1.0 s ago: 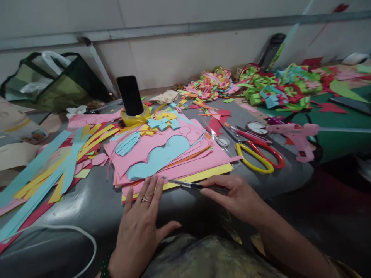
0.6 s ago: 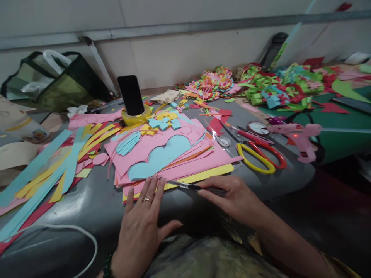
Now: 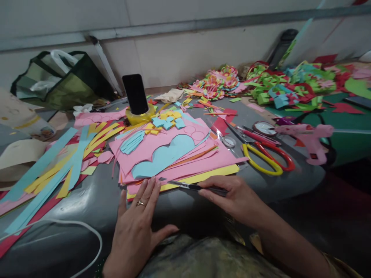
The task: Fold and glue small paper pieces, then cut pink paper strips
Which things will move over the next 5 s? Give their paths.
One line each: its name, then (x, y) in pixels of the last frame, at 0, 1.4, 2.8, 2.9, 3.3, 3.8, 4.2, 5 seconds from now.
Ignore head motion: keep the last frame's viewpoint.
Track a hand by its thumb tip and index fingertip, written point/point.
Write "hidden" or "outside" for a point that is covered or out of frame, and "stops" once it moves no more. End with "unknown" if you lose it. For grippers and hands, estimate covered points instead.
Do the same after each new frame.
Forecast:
black pen: (193, 187) (187, 189) (186, 189) (186, 189) (184, 188) (191, 184) (191, 183) (188, 188)
left hand: (170, 219)/(160, 182) (167, 220)/(162, 183) (161, 216)/(156, 183) (159, 216)/(156, 184) (160, 215)/(155, 183) (165, 214)/(154, 180) stops
right hand: (201, 191)/(198, 189) (196, 194)/(193, 191) (194, 193)/(190, 190) (194, 194)/(190, 192) (192, 190)/(188, 188) (197, 187)/(195, 186) (199, 186)/(196, 184) (198, 192)/(193, 190)

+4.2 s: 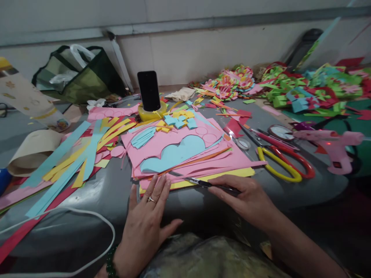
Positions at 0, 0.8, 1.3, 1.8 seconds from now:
right hand: (213, 188)/(209, 185) (212, 193)/(207, 191) (211, 194)/(205, 192) (209, 193)/(204, 190)

